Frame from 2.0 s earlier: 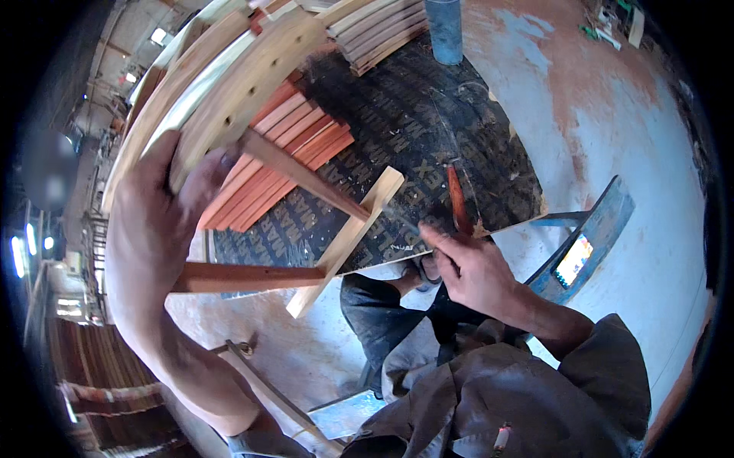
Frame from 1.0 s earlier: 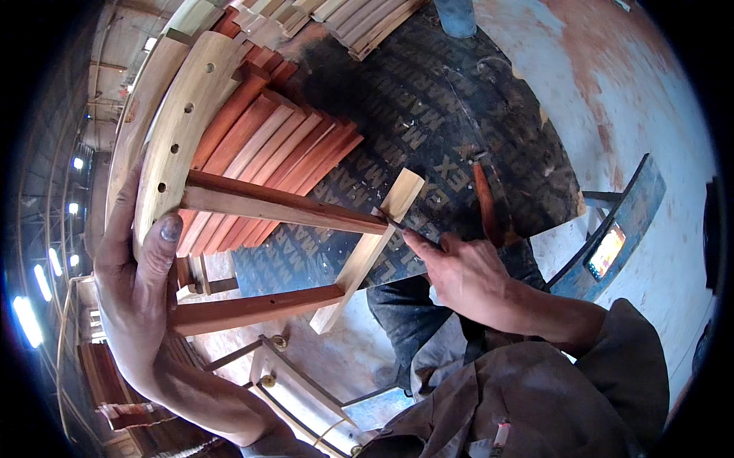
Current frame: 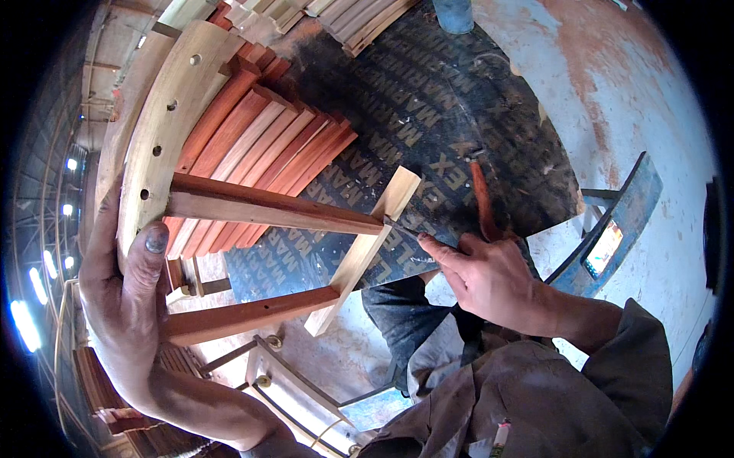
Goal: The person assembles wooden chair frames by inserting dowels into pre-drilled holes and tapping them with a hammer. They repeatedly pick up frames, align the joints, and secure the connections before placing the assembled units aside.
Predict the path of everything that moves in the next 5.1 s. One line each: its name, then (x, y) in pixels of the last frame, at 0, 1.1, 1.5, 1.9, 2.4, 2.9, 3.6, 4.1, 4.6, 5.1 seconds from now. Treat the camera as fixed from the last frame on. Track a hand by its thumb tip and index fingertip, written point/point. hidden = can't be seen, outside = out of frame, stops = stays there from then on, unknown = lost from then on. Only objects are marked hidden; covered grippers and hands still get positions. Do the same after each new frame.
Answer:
wooden chair frame with curved drilled rail: (273, 208) (270, 204) (265, 211) (242, 238) (217, 269) (236, 239) (248, 245) (271, 209) (263, 194) (258, 212)
narrow chisel with worn brown handle: (427, 240) (416, 238) (410, 231) (413, 254) (406, 244) (386, 232) (413, 237) (404, 258) (376, 294) (386, 271)
left hand: (154, 227)/(129, 182) (148, 215)/(129, 188) (163, 196)/(152, 177) (164, 203)/(146, 155) (161, 261)/(143, 193) (161, 194)/(149, 169) (161, 214)/(141, 184) (161, 187)/(150, 156) (152, 172)/(146, 155) (124, 195)/(125, 174)
right hand: (451, 268)/(425, 237) (436, 268)/(411, 236) (429, 252)/(407, 224) (442, 276)/(412, 251) (434, 268)/(406, 245) (419, 248)/(390, 227) (438, 261)/(407, 241) (415, 280)/(388, 255) (397, 329)/(372, 297) (408, 268)/(382, 267)

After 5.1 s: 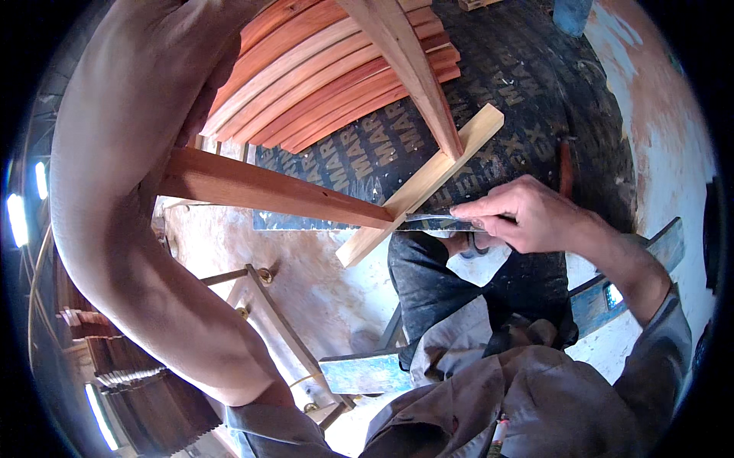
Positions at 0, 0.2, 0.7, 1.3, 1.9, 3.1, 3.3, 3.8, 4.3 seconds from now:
wooden chair frame with curved drilled rail: (411, 66) (417, 64) (411, 68) (420, 60) (386, 66) (465, 41) (471, 42) (446, 38) (454, 27)
narrow chisel with worn brown handle: (459, 218) (454, 205) (442, 210) (433, 242) (416, 245) (457, 232) (460, 228) (437, 224) (441, 224)
left hand: outside outside outside outside outside outside outside (273, 17)/outside (282, 4)/outside
right hand: (483, 222)/(457, 212) (482, 206)/(456, 200) (464, 206)/(440, 201) (453, 274)/(440, 240) (440, 275)/(426, 240) (461, 256)/(454, 222) (469, 257)/(462, 223) (447, 257)/(438, 223) (451, 253)/(441, 213)

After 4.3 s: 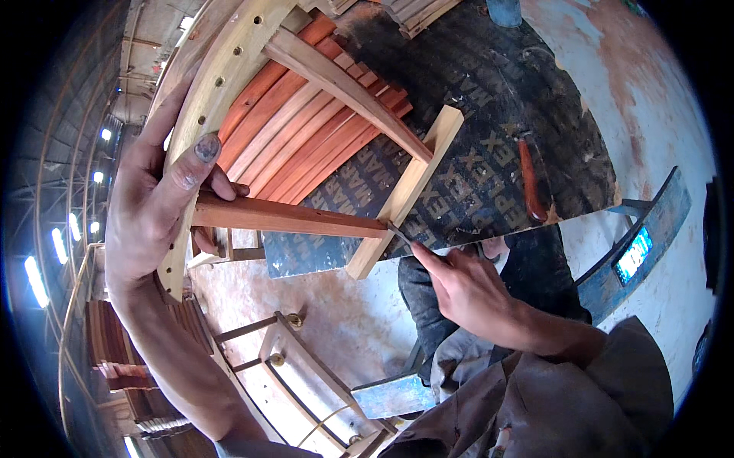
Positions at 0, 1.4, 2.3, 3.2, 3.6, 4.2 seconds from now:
wooden chair frame with curved drilled rail: (350, 92) (294, 151) (280, 180) (305, 152) (292, 161) (272, 198)
narrow chisel with worn brown handle: (417, 248) (409, 274) (405, 256) (406, 252) (410, 259) (394, 243)
left hand: (215, 140)/(205, 86) (197, 143)/(196, 88) (184, 167)/(201, 83) (207, 131)/(227, 68) (187, 139)/(192, 85) (211, 197)/(206, 112)
right hand: (434, 271)/(414, 239) (437, 302)/(409, 273) (425, 280)/(401, 252) (435, 286)/(412, 255) (434, 286)/(407, 255) (428, 271)/(401, 243)

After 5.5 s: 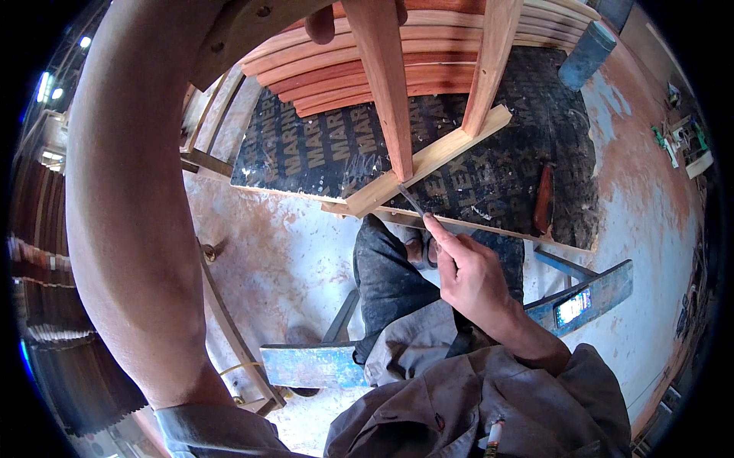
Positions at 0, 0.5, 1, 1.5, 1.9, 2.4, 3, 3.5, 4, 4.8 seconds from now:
wooden chair frame with curved drilled rail: (492, 60) (493, 57) (464, 59) (449, 68) (454, 68) (461, 64) (482, 48) (513, 45) (531, 72) (524, 66)
narrow chisel with worn brown handle: (428, 218) (428, 221) (429, 226) (423, 207) (429, 230) (427, 221) (429, 224) (534, 130) (541, 139) (541, 139)
wide chisel with red-orange handle: (545, 194) (545, 194) (545, 194) (545, 194) (545, 194) (545, 194) (545, 194) (545, 194) (580, 202) (518, 151)
left hand: outside outside outside outside outside outside outside outside (501, 4)/outside outside
right hand: (438, 253)/(429, 215) (438, 256)/(431, 217) (452, 255)/(434, 222) (443, 241)/(427, 206) (451, 262)/(438, 222) (446, 247)/(432, 213) (444, 247)/(433, 212) (527, 158)/(545, 123) (546, 220)/(563, 194) (488, 184)/(490, 143)

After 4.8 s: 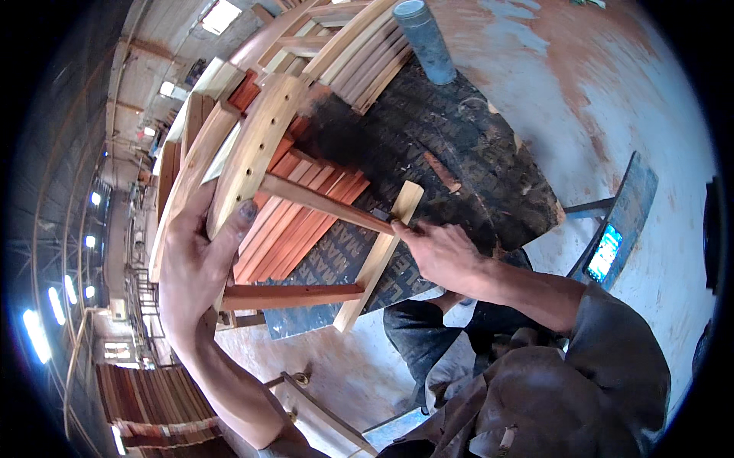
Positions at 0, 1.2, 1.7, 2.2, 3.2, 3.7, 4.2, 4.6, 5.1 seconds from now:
wooden chair frame with curved drilled rail: (325, 205) (308, 206) (309, 206) (279, 239) (311, 219) (309, 222) (310, 218) (304, 223) (304, 220)
wide chisel with red-orange handle: (404, 227) (385, 247) (398, 260) (395, 279) (377, 269) (400, 285) (384, 282) (394, 303) (367, 294)
left hand: (254, 206)/(233, 188) (257, 193)/(235, 176) (252, 188)/(233, 174) (271, 209)/(222, 127) (239, 182)/(224, 138) (233, 191)/(225, 143) (234, 191)/(223, 150) (240, 194)/(220, 157) (265, 190)/(232, 165)
right hand: (419, 250)/(399, 218) (413, 255)/(390, 228) (432, 264)/(408, 238) (452, 289)/(416, 262) (430, 264)/(399, 243) (462, 271)/(425, 254) (450, 265)/(410, 253) (449, 293)/(419, 267) (399, 307)/(372, 282)

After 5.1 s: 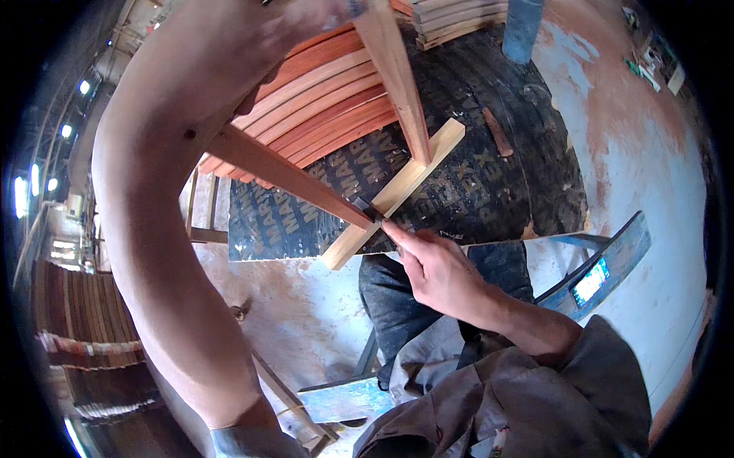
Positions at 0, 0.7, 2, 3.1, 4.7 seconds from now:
wooden chair frame with curved drilled rail: (399, 82) (400, 80) (384, 94) (377, 95) (397, 97)
wide chisel with red-orange handle: (392, 228) (413, 263) (388, 272) (391, 261) (485, 177)
left hand: (399, 4)/outside outside/(321, 13) outside outside (272, 135)/(222, 104)
right hand: (407, 258)/(387, 219) (424, 298)/(410, 253) (406, 310)/(384, 266) (408, 295)/(387, 255) (503, 187)/(493, 167)

